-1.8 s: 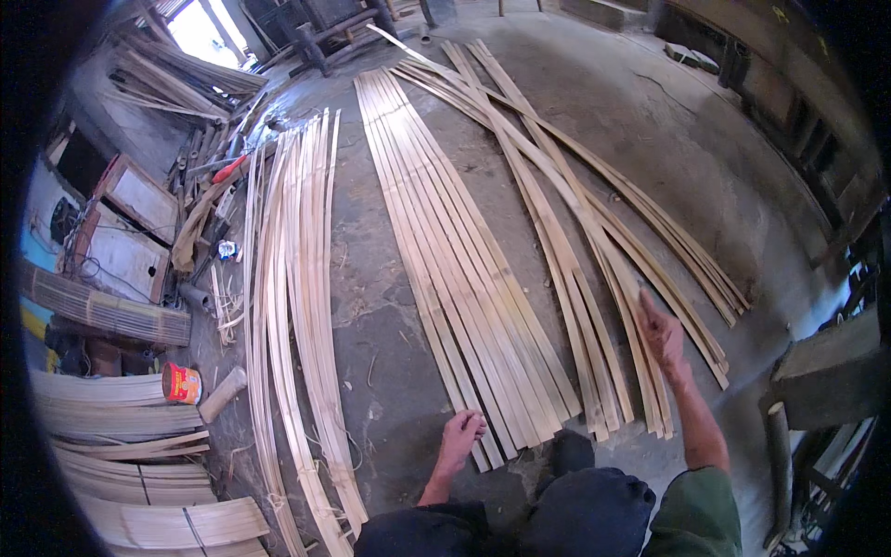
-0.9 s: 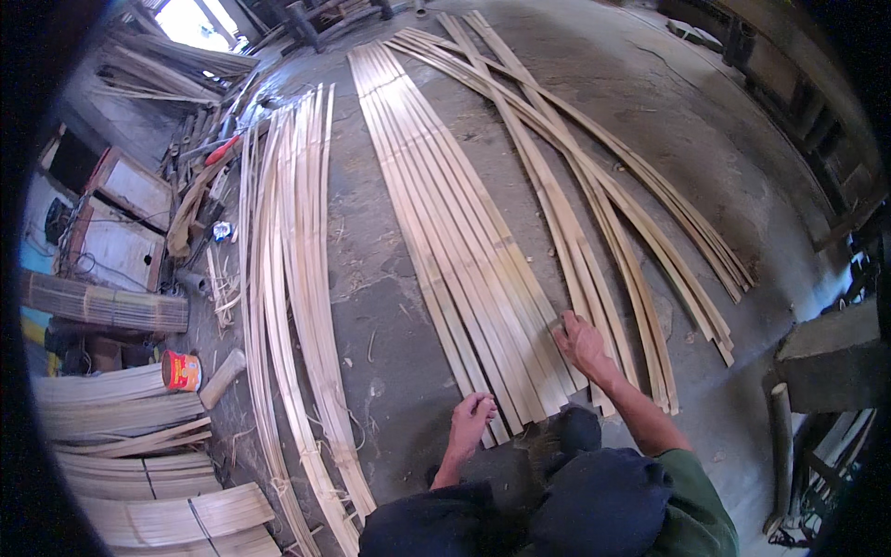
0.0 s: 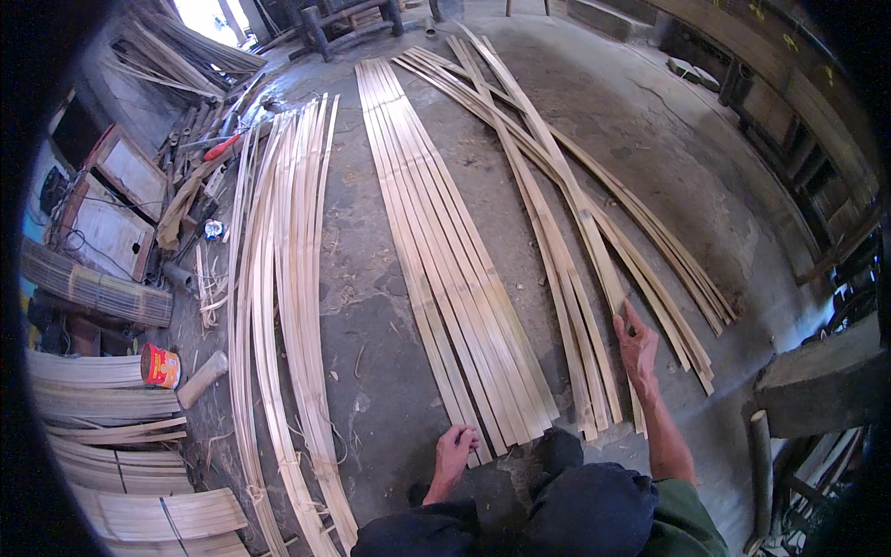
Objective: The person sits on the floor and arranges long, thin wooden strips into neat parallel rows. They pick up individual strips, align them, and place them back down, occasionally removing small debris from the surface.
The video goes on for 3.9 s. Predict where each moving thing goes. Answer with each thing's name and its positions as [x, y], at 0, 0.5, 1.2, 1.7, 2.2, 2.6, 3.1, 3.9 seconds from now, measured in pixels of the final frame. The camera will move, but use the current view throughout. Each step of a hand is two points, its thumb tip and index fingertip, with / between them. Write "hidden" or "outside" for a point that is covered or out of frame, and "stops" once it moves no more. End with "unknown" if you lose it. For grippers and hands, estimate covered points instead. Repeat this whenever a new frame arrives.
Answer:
long thin bamboo strip: [477, 240] [477, 240] [470, 238] [596, 178] [622, 178] [637, 172] hidden hidden
long thin bamboo strip: [466, 240] [466, 240] [466, 240] [466, 240] [466, 240] [466, 240] [466, 240] [551, 193]
left hand: [468, 431]/[475, 429] [468, 431]/[474, 429] [470, 429]/[476, 428] [465, 429]/[471, 428] [479, 468]/[482, 453] [485, 501]/[492, 480] [472, 496]/[477, 478] [480, 455]/[480, 443]
right hand: [617, 320]/[629, 303] [609, 337]/[615, 324] [545, 368]/[550, 354] [639, 296]/[644, 285] [684, 263]/[689, 251] [700, 245]/[702, 242] [565, 333]/[566, 329] [583, 326]/[594, 305]

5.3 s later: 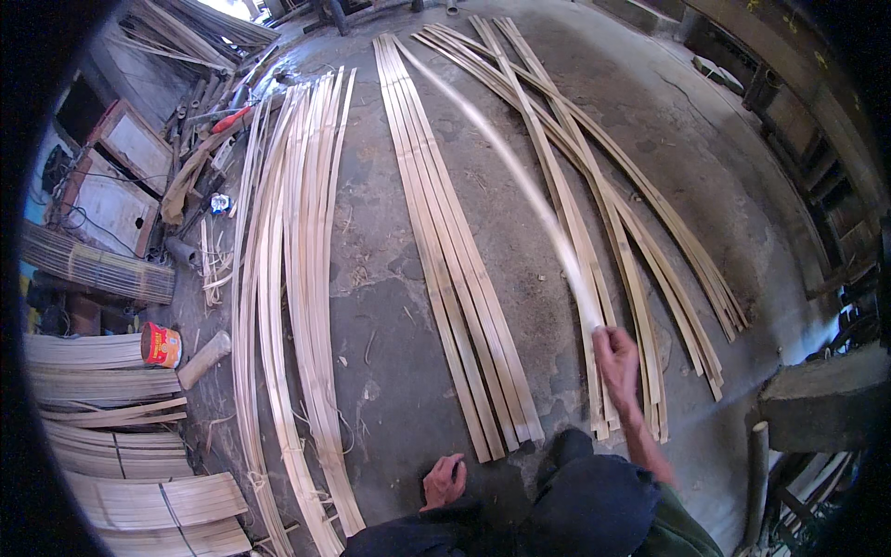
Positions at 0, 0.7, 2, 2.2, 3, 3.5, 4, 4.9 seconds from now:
long thin bamboo strip: [539, 206] [627, 206] hidden hidden hidden hidden hidden hidden
long thin bamboo strip: [466, 237] [466, 237] [597, 188] [609, 187] hidden hidden hidden hidden
long thin bamboo strip: [455, 237] [455, 237] [455, 237] [455, 237] [455, 237] [540, 205] [649, 164] hidden
left hand: [462, 463]/[460, 454] [457, 462]/[455, 455] [464, 448]/[464, 443] [468, 436]/[469, 431] [471, 437]/[473, 431] [464, 437]/[466, 433] [467, 433]/[468, 428] [456, 444]/[456, 439]
right hand: [600, 334]/[596, 339] [697, 307]/[704, 294] [632, 327]/[639, 312] [639, 328]/[652, 313] [534, 385]/[540, 370] [597, 344]/[593, 348] [699, 270]/[708, 258] [667, 279]/[670, 267]

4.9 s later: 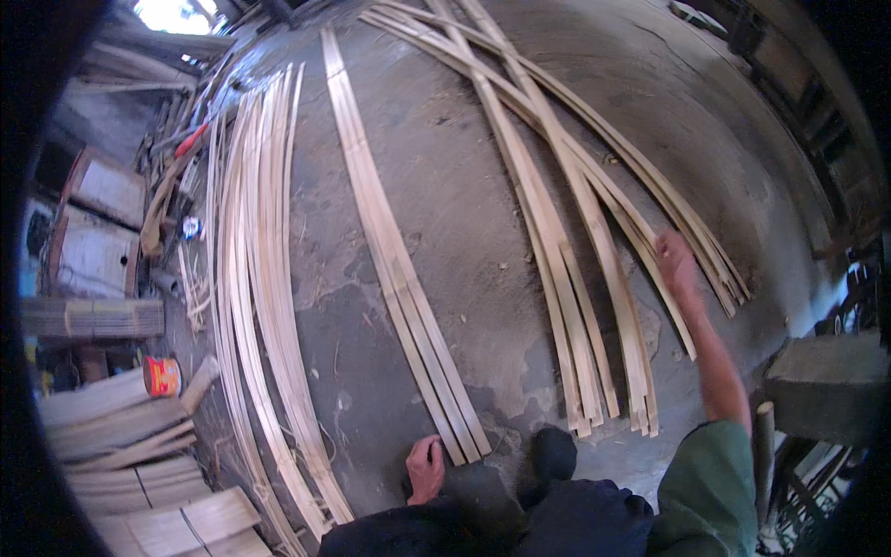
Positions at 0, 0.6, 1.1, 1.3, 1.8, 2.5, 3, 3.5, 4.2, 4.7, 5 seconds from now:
long thin bamboo strip: [398, 244] [412, 268] [412, 298] [403, 290] [510, 219] [542, 220] hidden hidden hidden hidden hidden
long thin bamboo strip: [386, 244] [386, 244] [399, 297] [389, 285] [390, 264] [379, 253] [401, 269] [562, 165] [626, 163] [630, 158] hidden
long thin bamboo strip: [373, 244] [373, 244] [388, 295] [377, 284] [380, 266] [369, 255] [389, 274] [371, 247] [378, 243] [377, 248] [370, 249]
left hand: [435, 444]/[436, 439] [443, 417]/[436, 402] [442, 406]/[442, 395] [445, 405]/[446, 393] [443, 410]/[452, 405] [446, 412]/[455, 406] [462, 411]/[471, 404] [458, 412]/[467, 408] [452, 413]/[460, 410] [451, 412]/[460, 410] [441, 412]/[450, 413]
right hand: [656, 248]/[658, 234] [465, 391]/[477, 376] [447, 392]/[457, 381] [446, 394]/[455, 384] [547, 352]/[558, 341] [581, 338]/[592, 318] [471, 395]/[469, 388] [628, 315]/[637, 303] [703, 296]/[712, 280] [716, 281]/[725, 265] [695, 295]/[705, 277]

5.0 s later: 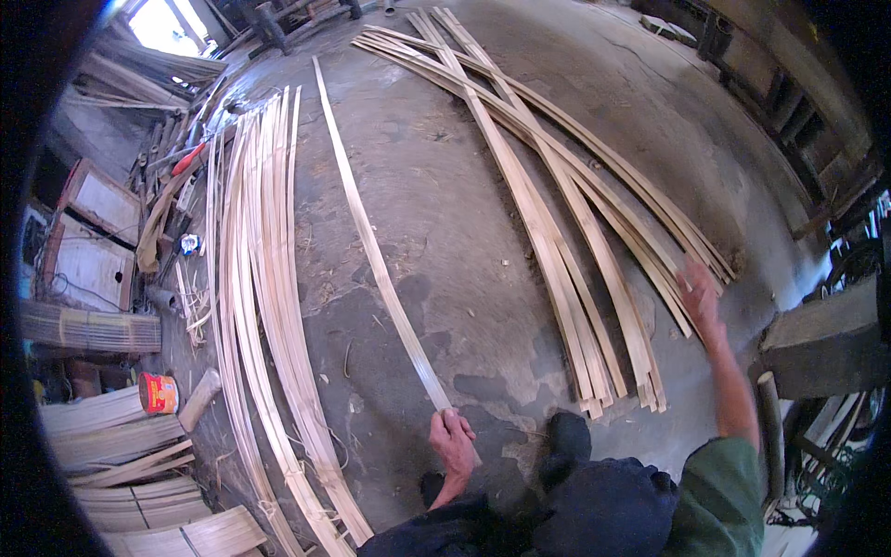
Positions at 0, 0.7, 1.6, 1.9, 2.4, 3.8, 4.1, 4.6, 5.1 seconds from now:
long thin bamboo strip: [373, 253] [528, 162] [562, 199] hidden hidden hidden hidden hidden hidden
bundle of bamboo strips: [217, 306] [217, 306] [217, 306] [217, 306] [217, 306] [219, 420] [195, 418] [241, 346] [218, 327]
left hand: [448, 411]/[456, 412] [550, 402]/[545, 379] [425, 451]/[423, 444] [352, 456]/[331, 452] [333, 469]/[308, 471] [301, 525]/[276, 521] [292, 538]/[275, 535] [408, 518]/[370, 514] [402, 518]/[365, 510]
right hand: [673, 277]/[679, 259] [571, 304]/[582, 272] [619, 303]/[626, 285] [622, 291]/[626, 274] [582, 284]/[582, 269] [459, 326]/[444, 315] [408, 343]/[400, 331] [310, 421]/[314, 426] [275, 428]/[280, 409]

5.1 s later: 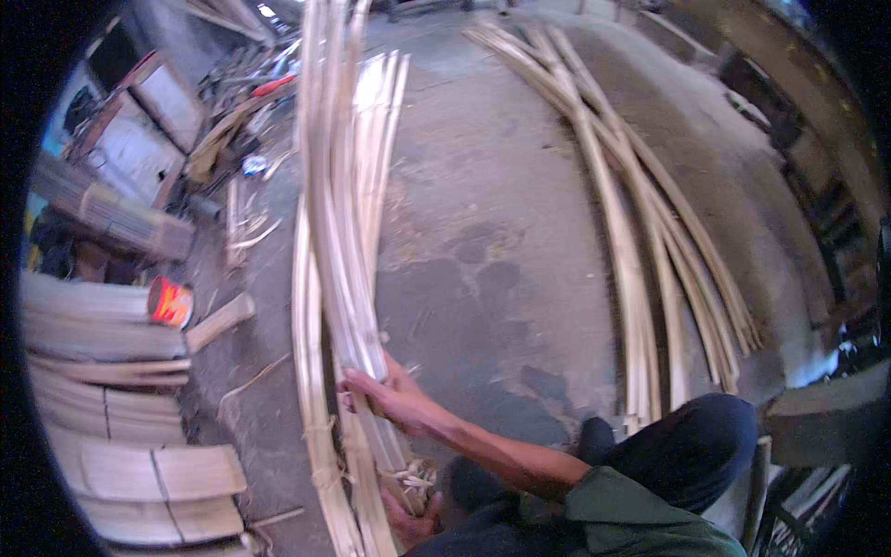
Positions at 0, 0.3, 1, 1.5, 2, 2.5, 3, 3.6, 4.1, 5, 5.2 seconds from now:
bundle of bamboo strips: [337, 237] [367, 195] [411, 303] [418, 291] [427, 270] [438, 264] [428, 282] [439, 284] [431, 238] [442, 280] [436, 275]
left hand: [424, 496]/[384, 480] [431, 462]/[424, 453] [455, 425]/[452, 431] [451, 407]/[453, 414] [459, 408]/[459, 414] [468, 409]/[466, 413] [451, 375]/[444, 352] [471, 401]/[417, 382] [453, 404]/[413, 385] [428, 428]/[433, 427] [432, 425]/[434, 428]
right hand: [349, 367]/[351, 350] [361, 294]/[363, 285] [456, 335]/[461, 348] [463, 333]/[448, 356] [456, 337]/[453, 349] [470, 337]/[480, 331] [490, 377]/[500, 370] [534, 217]/[536, 215] [369, 369]/[325, 298] [665, 400]/[676, 402] [675, 398]/[676, 403]

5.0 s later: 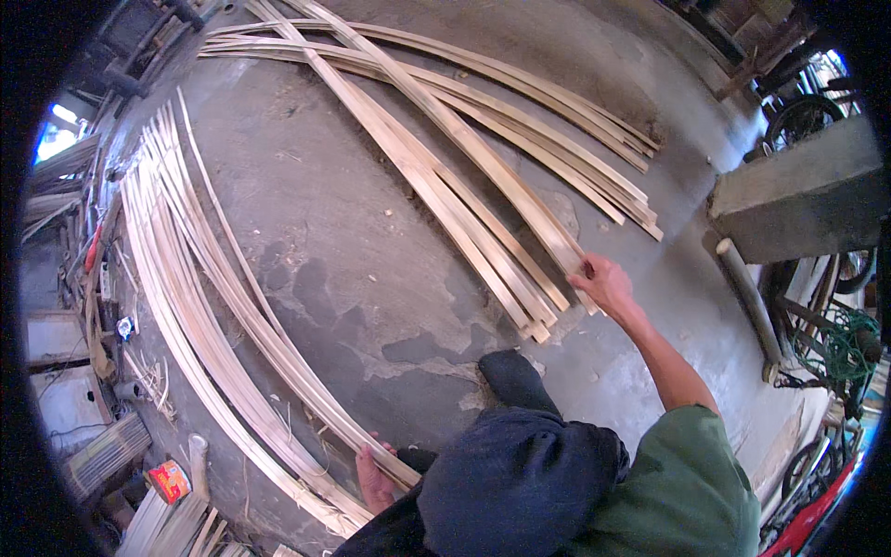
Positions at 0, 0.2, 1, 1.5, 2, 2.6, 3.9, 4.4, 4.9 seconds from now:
bundle of bamboo strips: [265, 334] [255, 339] [230, 298] [296, 205] [365, 223] [349, 228] hidden hidden hidden
left hand: [360, 447]/[370, 437] [358, 445]/[368, 440] [266, 313]/[281, 312] [284, 286]/[305, 277] [472, 268]/[496, 262] [290, 228]/[338, 193] unknown
right hand: [567, 279]/[583, 271] [576, 271]/[584, 272] [332, 415]/[333, 399] [545, 351]/[533, 315] [603, 342]/[592, 289] [629, 410]/[614, 385] [47, 298]/[64, 314] unknown

